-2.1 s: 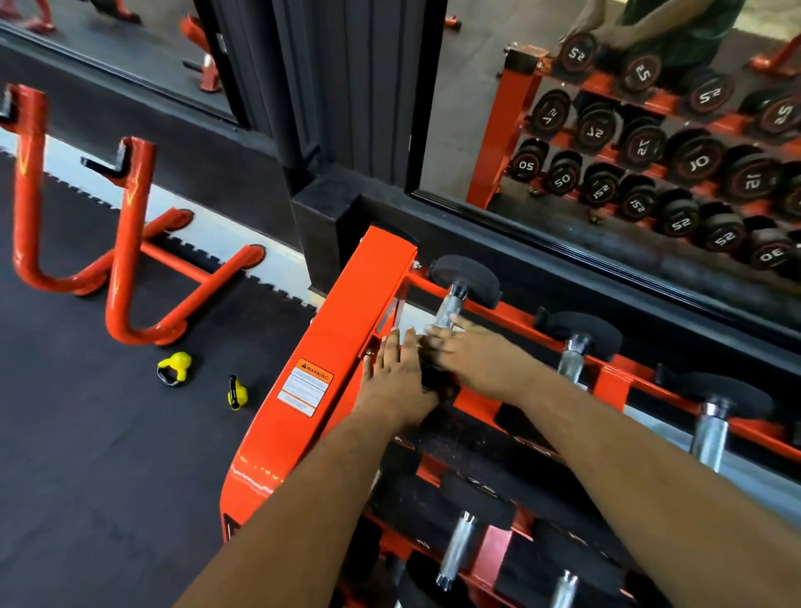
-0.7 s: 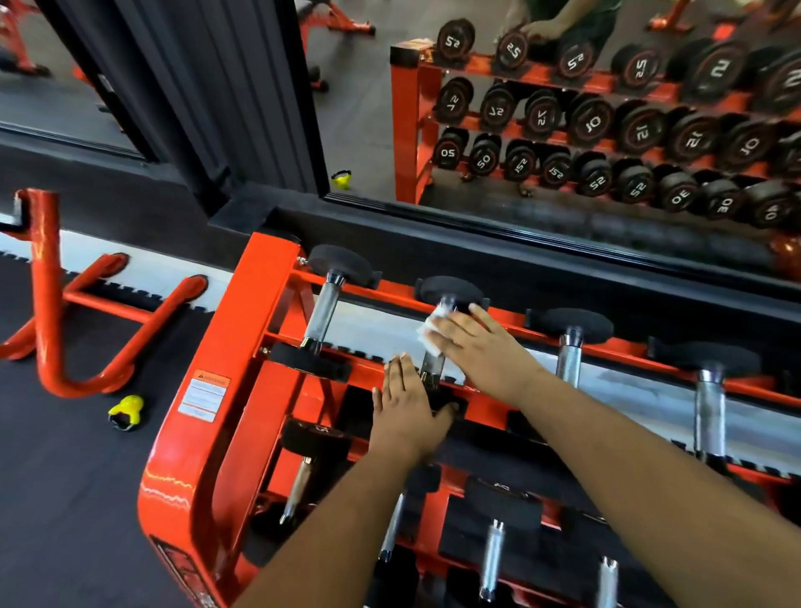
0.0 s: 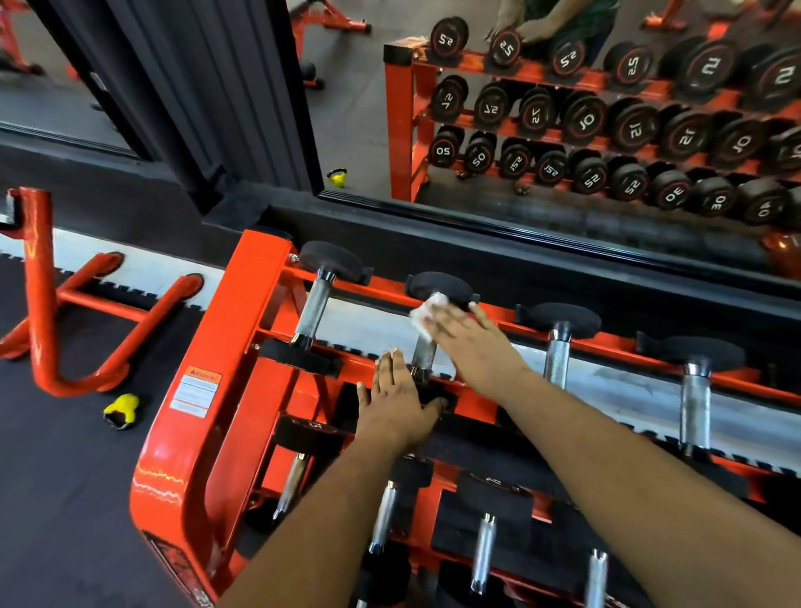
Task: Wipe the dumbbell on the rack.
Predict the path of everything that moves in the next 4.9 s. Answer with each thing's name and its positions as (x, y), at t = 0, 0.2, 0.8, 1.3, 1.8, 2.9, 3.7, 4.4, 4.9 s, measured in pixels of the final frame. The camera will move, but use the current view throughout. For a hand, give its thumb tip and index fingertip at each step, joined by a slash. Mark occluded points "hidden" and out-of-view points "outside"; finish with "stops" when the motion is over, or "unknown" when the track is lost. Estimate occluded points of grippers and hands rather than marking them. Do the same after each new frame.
white cleaning wipe: (428, 313) (421, 337) (438, 328) (436, 348) (445, 324) (418, 321) (442, 340) (420, 348) (442, 315)
right hand: (463, 350)/(423, 318) (443, 374)/(413, 337) (435, 340)/(430, 327) (433, 352)/(419, 360) (444, 334)/(429, 329) (429, 305)/(417, 312) (438, 348)/(426, 337) (436, 382)/(403, 372) (449, 329)/(436, 318)

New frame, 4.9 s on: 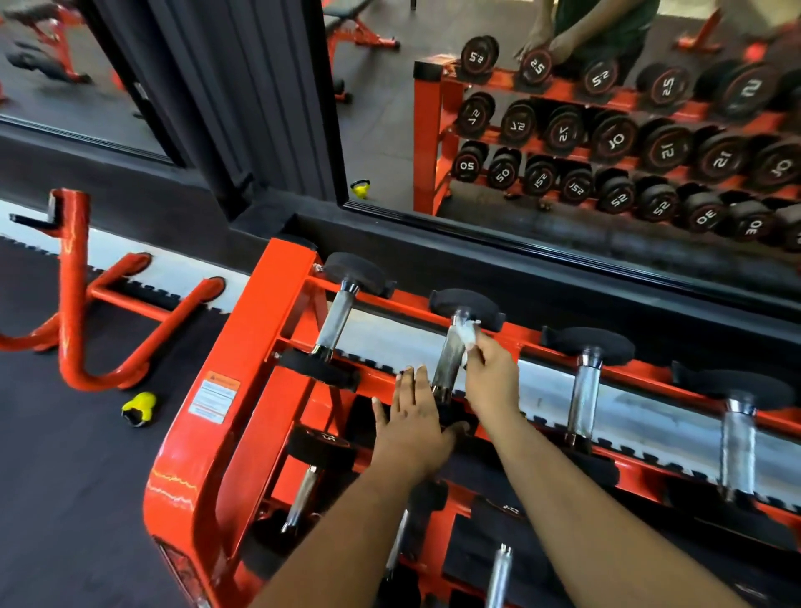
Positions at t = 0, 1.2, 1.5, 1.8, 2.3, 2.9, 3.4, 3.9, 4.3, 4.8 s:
white cleaning wipe: (467, 333) (456, 334) (443, 339) (445, 377) (560, 404) (581, 372) (578, 415) (577, 385) (600, 393) (605, 374)
left hand: (462, 417)/(416, 362) (459, 418)/(415, 362) (461, 418)/(414, 362) (462, 415)/(415, 361) (601, 456)/(533, 396) (614, 467)/(543, 407) stops
right hand: (473, 348)/(460, 335) (477, 362)/(458, 324) (470, 360)/(437, 339) (479, 406)/(446, 395) (591, 436)/(553, 413) (619, 416)/(576, 377) (620, 460)/(570, 431) (609, 417)/(574, 381) (606, 400)/(598, 381) (598, 387)/(582, 380)

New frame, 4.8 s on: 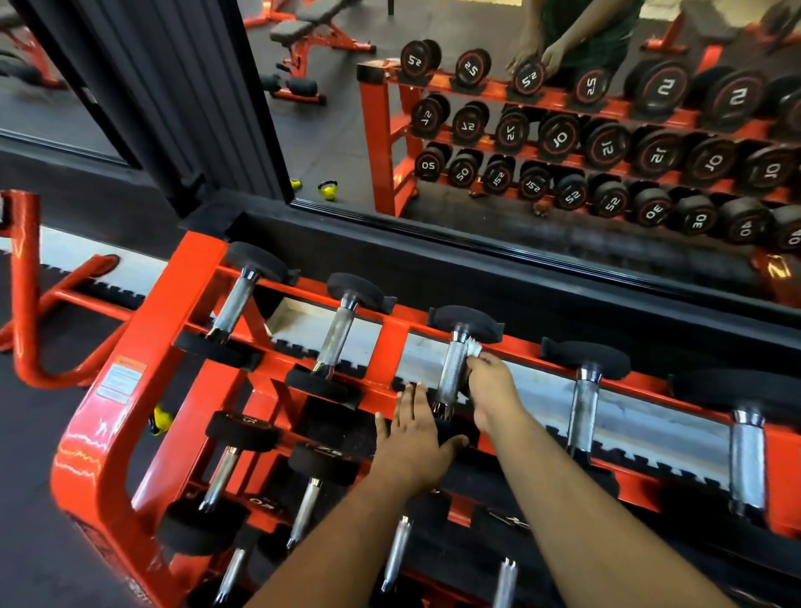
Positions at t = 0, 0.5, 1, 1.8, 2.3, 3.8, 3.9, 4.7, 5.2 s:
white cleaning wipe: (473, 350) (439, 369) (439, 358) (454, 348) (436, 389) (439, 378) (465, 349) (444, 359) (527, 447)
left hand: (462, 432)/(416, 379) (462, 430)/(416, 379) (462, 431)/(415, 380) (461, 431)/(417, 380) (464, 432)/(417, 380) (462, 433)/(415, 378) (462, 433)/(416, 379) (465, 433)/(418, 379) (507, 455)/(468, 422)
right hand: (467, 361)/(454, 356) (453, 358)/(439, 364) (450, 344)/(439, 349) (470, 386)/(449, 354) (471, 415)/(433, 401) (443, 373)/(441, 370) (463, 362)/(457, 346) (470, 387)/(435, 363) (541, 455)/(519, 433)

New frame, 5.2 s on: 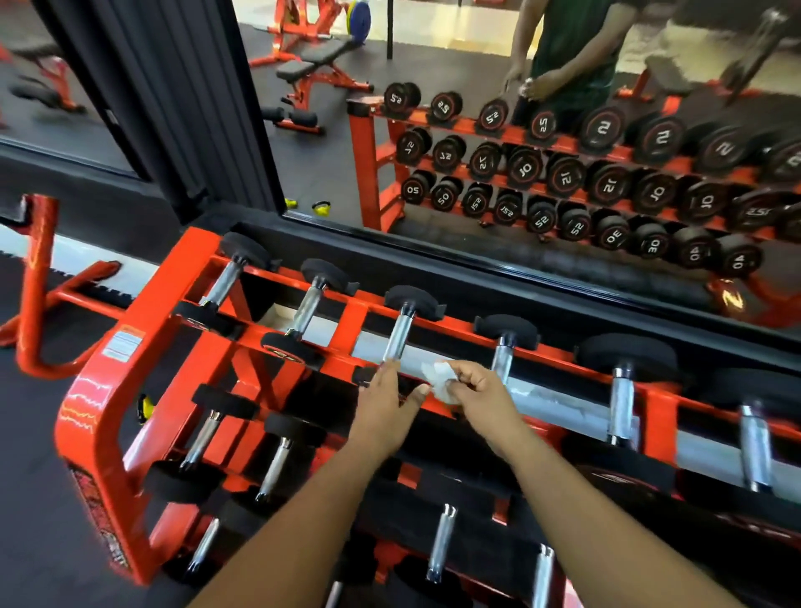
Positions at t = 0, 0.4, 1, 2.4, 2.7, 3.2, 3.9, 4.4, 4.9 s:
white cleaning wipe: (439, 380) (511, 445) (580, 483) (608, 532) (631, 525) (587, 511) (519, 442) (513, 357) (497, 352)
left hand: (424, 386)/(401, 368) (511, 453)/(501, 455) (545, 466)/(551, 466) (593, 510)/(582, 485) (604, 502)/(533, 451) (553, 503)/(570, 494) (500, 444)/(491, 405) (511, 418)/(469, 379) (510, 414)/(466, 380)
right hand: (449, 386)/(433, 368) (524, 446)/(515, 421) (599, 495)/(596, 440) (656, 528)/(644, 470) (647, 528)/(649, 483) (607, 505)/(589, 488) (520, 439)/(520, 436) (527, 367)/(510, 347) (522, 379)/(491, 349)

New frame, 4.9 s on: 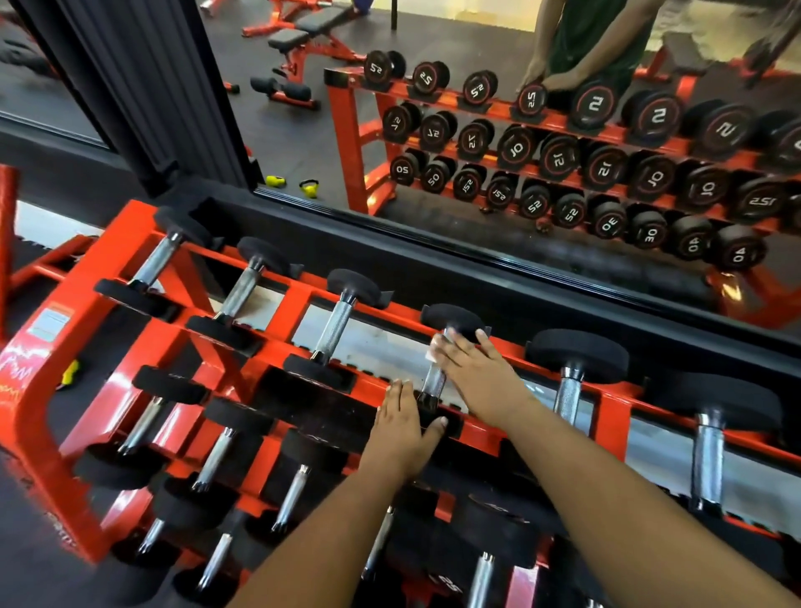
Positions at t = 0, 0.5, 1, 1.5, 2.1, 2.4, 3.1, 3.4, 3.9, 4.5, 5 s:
white cleaning wipe: (438, 346) (435, 363) (448, 367) (457, 352) (454, 359) (433, 352) (426, 365) (442, 386) (439, 356) (431, 360) (431, 368)
right hand: (464, 376)/(431, 343) (450, 397)/(433, 354) (440, 378)/(452, 353) (447, 359)/(449, 345) (442, 331)/(441, 340) (440, 333)/(435, 342) (431, 347)/(422, 361) (432, 348)/(431, 364) (445, 381)/(437, 352) (464, 381)/(426, 348) (446, 388)/(425, 358)

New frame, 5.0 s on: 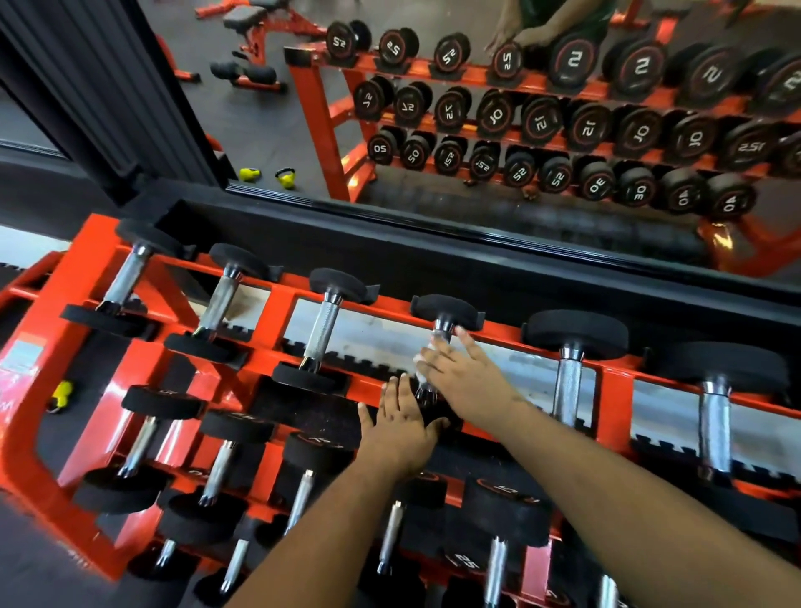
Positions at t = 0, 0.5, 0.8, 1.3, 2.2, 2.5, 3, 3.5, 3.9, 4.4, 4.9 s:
white cleaning wipe: (425, 362) (421, 373) (424, 370) (447, 354) (451, 353) (427, 348) (425, 383) (440, 364) (443, 387) (465, 339) (442, 380)
right hand: (443, 382)/(418, 353) (458, 391)/(417, 363) (453, 392)/(422, 355) (431, 361)/(435, 339) (448, 350)/(439, 351) (449, 379)/(425, 339) (454, 395)/(417, 372) (444, 374)/(437, 356) (424, 358)/(424, 366) (461, 342)/(458, 340) (447, 387)/(439, 398)

